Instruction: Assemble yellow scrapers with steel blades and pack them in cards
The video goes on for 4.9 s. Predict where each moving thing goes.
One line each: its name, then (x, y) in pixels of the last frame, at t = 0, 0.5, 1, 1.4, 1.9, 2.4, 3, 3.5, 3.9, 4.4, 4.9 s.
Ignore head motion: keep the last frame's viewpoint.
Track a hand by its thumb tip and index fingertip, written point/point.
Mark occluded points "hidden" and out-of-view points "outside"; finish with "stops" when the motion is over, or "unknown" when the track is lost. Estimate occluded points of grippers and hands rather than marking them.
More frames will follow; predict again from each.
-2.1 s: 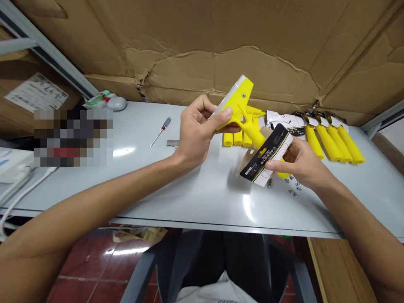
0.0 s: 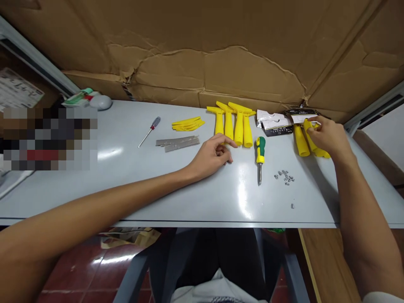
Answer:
pile of small screws: (285, 177) (285, 177) (285, 177) (285, 177) (285, 177) (283, 176) (281, 169) (281, 168) (279, 166) stops
left hand: (230, 155)/(236, 150) (229, 155)/(235, 153) (230, 155)/(235, 154) (230, 155)/(235, 154) (228, 158)/(236, 157) (229, 158)/(237, 159) (229, 158)/(238, 160) (229, 158)/(238, 161) (232, 160)/(238, 163) (231, 160)/(238, 165) (223, 151)/(235, 140)
right hand: (310, 129)/(307, 121) (304, 127)/(303, 122) (303, 128)/(302, 118) (302, 127)/(302, 117) (292, 157)/(287, 144) (281, 183)/(285, 165) (273, 174)/(279, 162) (282, 181)/(285, 162) (272, 174)/(272, 159) (272, 156)/(272, 152) (237, 125)/(244, 117)

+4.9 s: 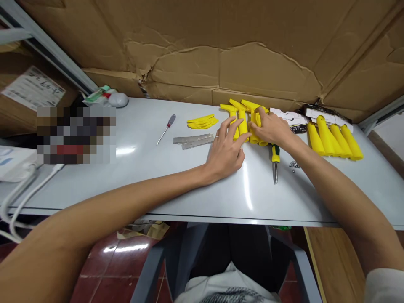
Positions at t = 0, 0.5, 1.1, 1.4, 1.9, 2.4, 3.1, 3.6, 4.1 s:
yellow scraper handle: (261, 125) (262, 118) (268, 117) (264, 124) (264, 124) (269, 113) (250, 134) (253, 154) (234, 169)
yellow scraper handle: (253, 125) (255, 126) (259, 118) (254, 124) (256, 126) (259, 124) stops
left hand: (239, 148)/(252, 138) (240, 142)/(247, 131) (241, 142)/(248, 131) (241, 142)/(248, 132) (243, 144)/(252, 129) (247, 136)/(247, 123) (260, 144)/(257, 118) (241, 166)/(255, 150) (242, 173)/(249, 160)
right hand: (251, 122)/(258, 114) (252, 121)/(253, 122) (257, 118)/(262, 117) (253, 123)/(256, 122) (256, 120)/(251, 119) (266, 113)/(257, 111) (258, 129)/(260, 128) (268, 141)/(266, 135) (272, 141)/(274, 131)

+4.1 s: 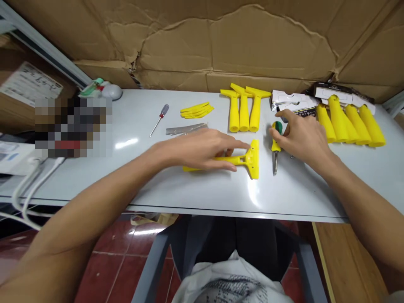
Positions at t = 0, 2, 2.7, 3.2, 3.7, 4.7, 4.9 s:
steel scraper blade: hidden hidden (238, 145) (253, 137) (256, 138) (270, 140) (274, 141)
bunch of steel blades: (187, 129) (195, 121) (218, 140) (205, 132) (209, 127) (187, 136) (187, 136)
left hand: (235, 164)/(245, 151) (209, 122)/(192, 125) (254, 150)/(241, 150) (218, 127)/(216, 126) (212, 123)/(216, 126) (218, 121)/(217, 121) (245, 140)/(244, 143)
right hand: (273, 129)/(276, 117) (275, 127)/(274, 119) (249, 143)/(249, 135) (265, 124)/(271, 133) (261, 127)/(268, 136) (273, 122)/(284, 130) (273, 120)/(286, 129)

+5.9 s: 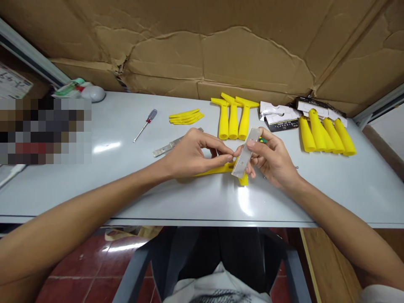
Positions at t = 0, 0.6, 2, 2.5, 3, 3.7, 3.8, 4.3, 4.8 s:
yellow scraper handle: (215, 170) (215, 170) (215, 170) (215, 170) (214, 157) (212, 154) (212, 154) (214, 155) (214, 157)
steel scraper blade: (246, 153) (249, 151) (255, 152) (257, 143) (246, 150) (244, 146) (244, 145) (248, 148) (249, 149)
left hand: (233, 159)/(237, 159) (234, 150)/(236, 156) (235, 136)/(222, 141) (232, 139)/(225, 156) (223, 158)/(229, 145) (224, 154)/(232, 146) (225, 154)/(233, 145) (225, 156)/(242, 149) (226, 159)/(242, 152)
right hand: (245, 143)/(253, 144) (247, 142)/(254, 144) (255, 144)/(260, 149) (252, 136)/(261, 143) (241, 147)/(248, 139) (235, 147)/(246, 147) (236, 145)/(246, 145) (238, 148)/(248, 149) (238, 145)/(252, 148)

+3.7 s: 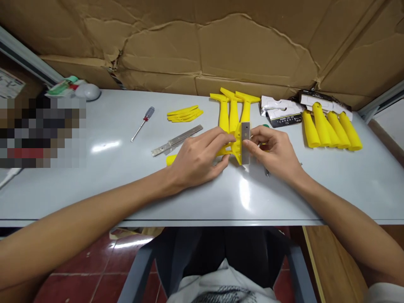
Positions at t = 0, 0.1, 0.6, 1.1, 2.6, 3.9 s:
yellow scraper handle: (213, 152) (212, 152) (215, 154) (215, 155) (210, 161) (208, 161)
steel scraper blade: (246, 143) (246, 142) (250, 145) (251, 146) (245, 165) (245, 165)
left hand: (225, 152)/(233, 143) (226, 152)/(235, 143) (226, 154)/(244, 146) (227, 157)/(244, 150) (223, 163)/(237, 163) (194, 105)/(188, 102)
right hand: (237, 144)/(247, 144) (238, 143)/(247, 142) (240, 146)/(250, 146) (240, 142)/(254, 145) (285, 103)/(283, 115) (274, 118)/(267, 128)

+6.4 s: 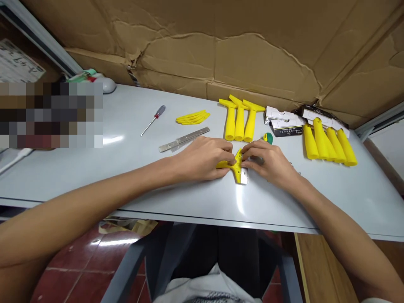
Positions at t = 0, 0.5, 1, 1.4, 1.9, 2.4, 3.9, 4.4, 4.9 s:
yellow scraper handle: (218, 165) (218, 164) (216, 163) (217, 163) (207, 162) stops
yellow plastic clamp strip: hidden hidden hidden hidden (194, 115) (212, 116) (237, 168) (242, 165) (241, 168)
left hand: (227, 165)/(229, 166) (227, 164)/(229, 166) (227, 165)/(228, 166) (229, 166)/(231, 166) (196, 114)/(196, 111) (213, 114)/(209, 99) (238, 172)/(235, 164) (236, 168)/(240, 163) (236, 171)/(239, 167)
right hand: (242, 162)/(243, 164) (240, 172)/(240, 168) (239, 170)/(239, 168) (239, 172)/(241, 170) (242, 166)/(242, 171) (242, 169)/(240, 167) (244, 167)/(238, 157) (247, 166)/(237, 152) (245, 166)/(235, 162)

